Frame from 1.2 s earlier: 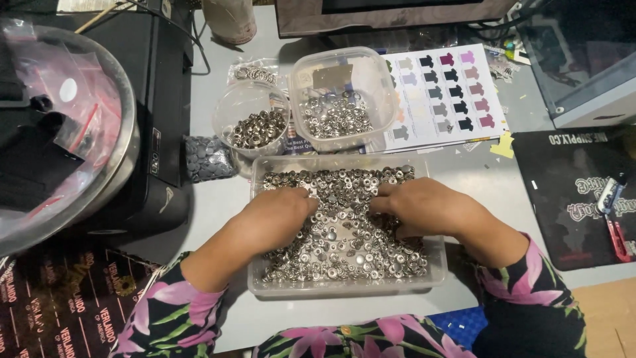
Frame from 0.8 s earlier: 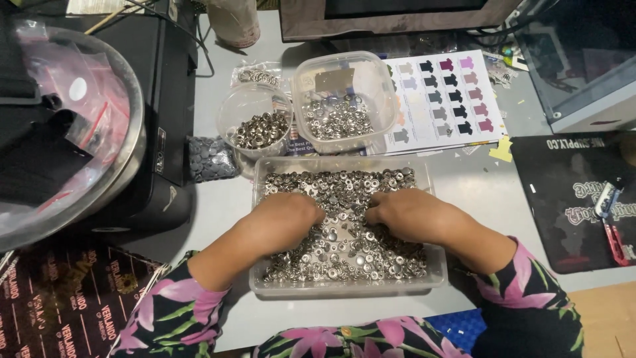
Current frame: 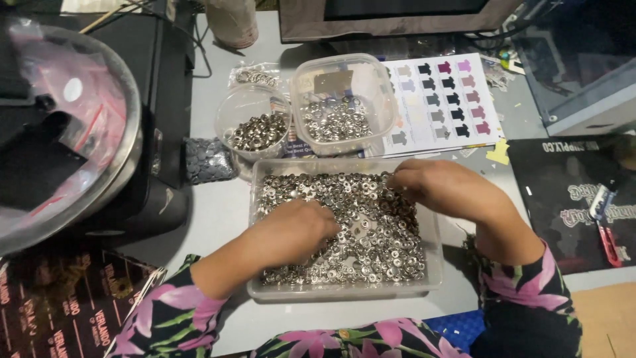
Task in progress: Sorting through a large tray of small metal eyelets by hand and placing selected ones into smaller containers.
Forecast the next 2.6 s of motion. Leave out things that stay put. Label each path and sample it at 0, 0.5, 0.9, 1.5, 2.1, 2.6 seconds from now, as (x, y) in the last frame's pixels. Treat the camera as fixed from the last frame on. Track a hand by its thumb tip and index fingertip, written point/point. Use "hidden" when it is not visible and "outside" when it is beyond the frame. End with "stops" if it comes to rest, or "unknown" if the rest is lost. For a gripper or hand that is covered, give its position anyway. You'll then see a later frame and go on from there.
handful of small metal eyelets: hidden hidden hidden hidden (365, 269) (399, 189)
left hand: (313, 237)/(325, 234) (315, 262)/(334, 255) (330, 260)/(343, 249) (304, 235)/(319, 232) (296, 228)/(306, 235) (297, 226)/(306, 235)
right hand: (405, 195)/(392, 193) (402, 261)/(370, 242) (391, 195)/(382, 190) (384, 216)/(357, 210) (381, 283)/(377, 283) (406, 182)/(393, 182)

